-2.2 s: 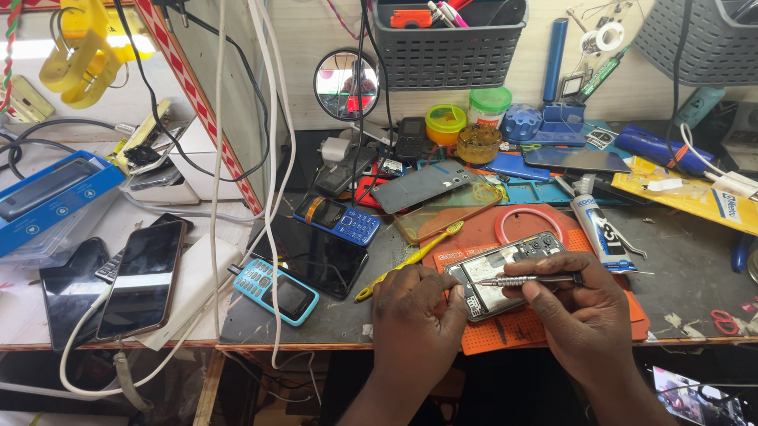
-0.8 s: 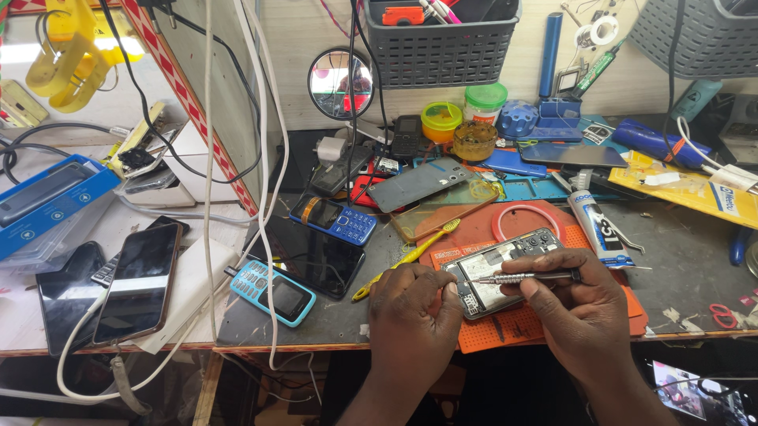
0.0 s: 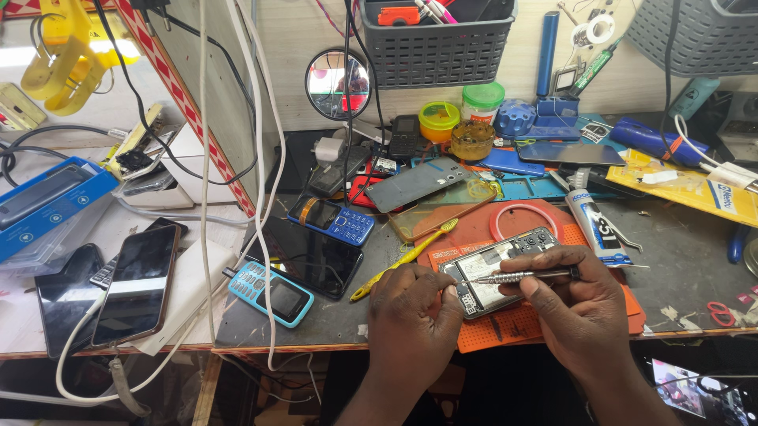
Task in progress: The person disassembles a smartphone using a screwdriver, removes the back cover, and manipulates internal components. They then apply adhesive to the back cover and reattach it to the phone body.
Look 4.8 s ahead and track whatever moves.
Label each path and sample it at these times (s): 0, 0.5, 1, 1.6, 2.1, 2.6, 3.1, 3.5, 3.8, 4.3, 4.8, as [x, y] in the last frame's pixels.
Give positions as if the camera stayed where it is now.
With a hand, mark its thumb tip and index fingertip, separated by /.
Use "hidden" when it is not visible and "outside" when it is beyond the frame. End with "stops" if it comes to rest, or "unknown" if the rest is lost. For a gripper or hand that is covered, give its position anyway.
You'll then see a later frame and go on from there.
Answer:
silver precision screwdriver: [527, 276] [527, 276] [528, 276] [529, 277] [530, 276] [527, 276] [614, 258] [643, 247] [629, 247] [604, 246] [601, 252]
right hand: [533, 284]/[536, 264] [534, 284]/[538, 263] [534, 284]/[537, 262] [537, 284]/[541, 262] [537, 284]/[542, 262] [533, 285]/[539, 264] [606, 268]/[639, 231] [640, 257]/[660, 209] [628, 255]/[643, 208] [586, 260]/[603, 218] [590, 261]/[607, 215]

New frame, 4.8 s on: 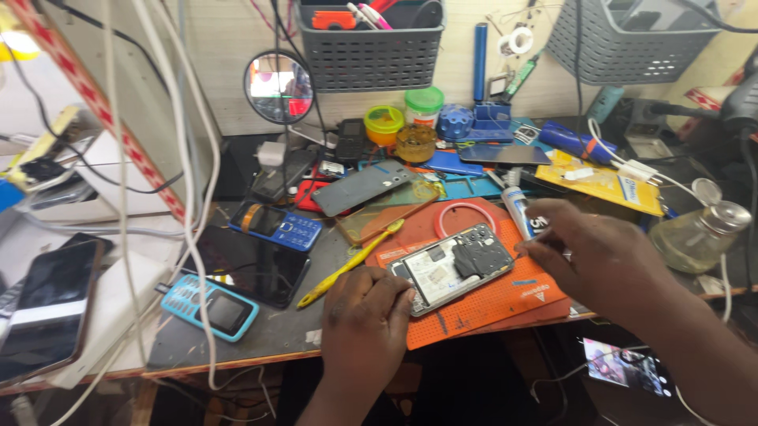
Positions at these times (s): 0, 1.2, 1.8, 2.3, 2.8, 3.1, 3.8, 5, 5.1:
silver precision screwdriver: [533, 243] [502, 264] [475, 275] [472, 273] [552, 252] [549, 247] [533, 243] [528, 247] [534, 245]
left hand: [410, 294]/[404, 287] [414, 296]/[404, 291] [417, 298]/[404, 290] [417, 299]/[405, 291] [433, 318]/[407, 278] stops
right hand: [523, 251]/[536, 208] [494, 276]/[512, 233] [471, 286]/[485, 248] [470, 285]/[481, 249] [538, 265]/[569, 213] [540, 259]/[563, 208] [523, 264]/[532, 210] [524, 266]/[518, 214] [512, 258]/[528, 214]

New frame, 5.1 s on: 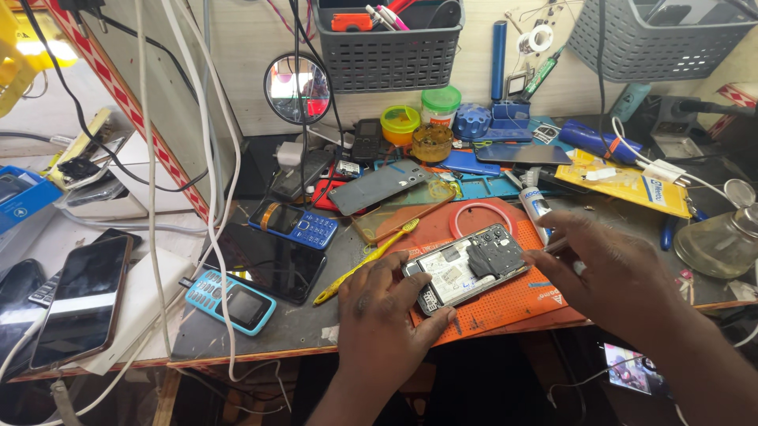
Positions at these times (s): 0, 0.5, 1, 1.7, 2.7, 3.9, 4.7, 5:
silver precision screwdriver: [552, 247] [601, 221] [590, 239] [587, 238] [588, 237] [563, 251] [574, 247] [592, 244]
opened smartphone with exposed internals: [465, 269] [463, 266] [466, 284] [473, 288] [463, 278] [397, 215] [463, 287] [457, 290]
left hand: [449, 317]/[423, 279] [472, 309]/[435, 236] [483, 321]/[465, 243] [492, 328]/[474, 240] [495, 287]/[443, 222] [426, 201]/[406, 182] [484, 332]/[457, 214] [392, 363]/[310, 288]
right hand: [530, 260]/[546, 216] [601, 219]/[628, 191] [597, 230]/[614, 210] [593, 230]/[609, 209] [593, 230]/[610, 207] [546, 255]/[565, 218] [560, 251]/[587, 220] [579, 249]/[613, 222]

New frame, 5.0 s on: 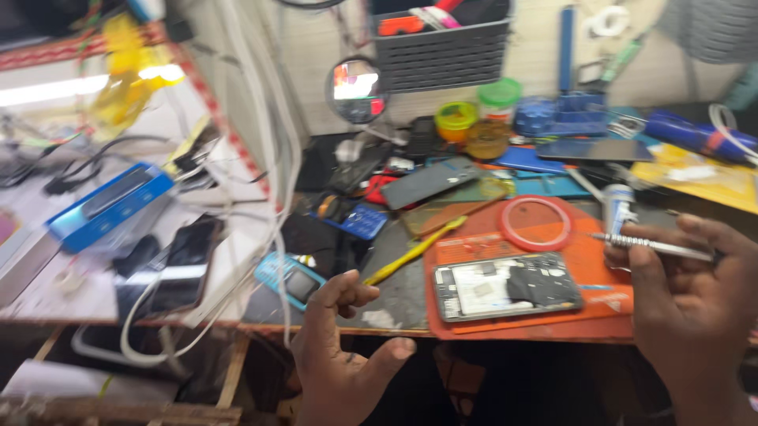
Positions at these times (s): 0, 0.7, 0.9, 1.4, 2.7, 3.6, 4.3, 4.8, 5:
silver precision screwdriver: [654, 246] [415, 267] [457, 261] [470, 264] [495, 253] [461, 253] [437, 258] [431, 260] [438, 263]
opened smartphone with exposed internals: [507, 288] [507, 288] [507, 288] [507, 288] [488, 284] [474, 286] [466, 285] [456, 289] [449, 293]
left hand: [413, 342]/[348, 268] [315, 248]/[331, 232] [381, 272]/[377, 253] [405, 280]/[404, 268] [423, 318]/[413, 271] [424, 327]/[415, 296] [424, 325]/[414, 297] [425, 327]/[411, 270] [426, 329]/[410, 273]
right hand: [637, 251]/[682, 222] [413, 276]/[422, 257] [454, 267]/[470, 246] [472, 272]/[485, 251] [492, 265]/[506, 219] [452, 271]/[450, 225] [432, 275]/[422, 231] [424, 277]/[412, 229] [433, 278]/[424, 229]

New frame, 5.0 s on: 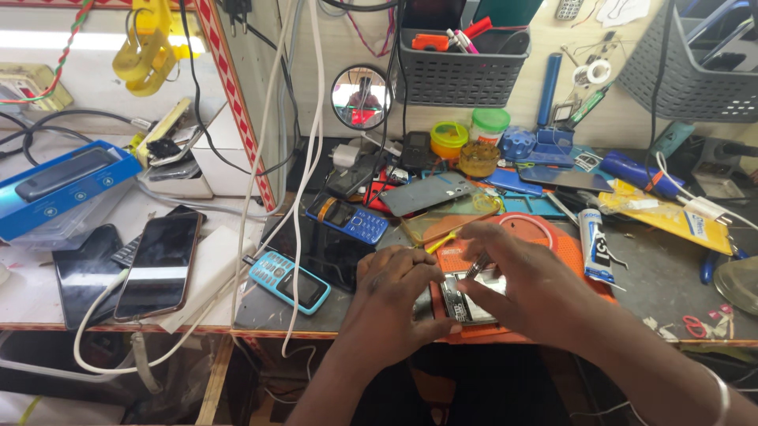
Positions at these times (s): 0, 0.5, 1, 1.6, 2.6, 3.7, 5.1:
silver precision screwdriver: [476, 267] [479, 267] [440, 272] [484, 251] [483, 254] [493, 250] [469, 245]
left hand: [457, 333]/[443, 277] [439, 311]/[412, 263] [351, 272]/[377, 258] [433, 286]/[423, 258] [431, 276]/[426, 264] [420, 268]/[421, 256] [423, 274]/[421, 262]
right hand: [469, 282]/[463, 234] [475, 284]/[469, 231] [436, 281]/[438, 255] [479, 261]/[492, 231] [478, 268]/[489, 238] [490, 258]/[498, 225] [461, 258]/[455, 211]

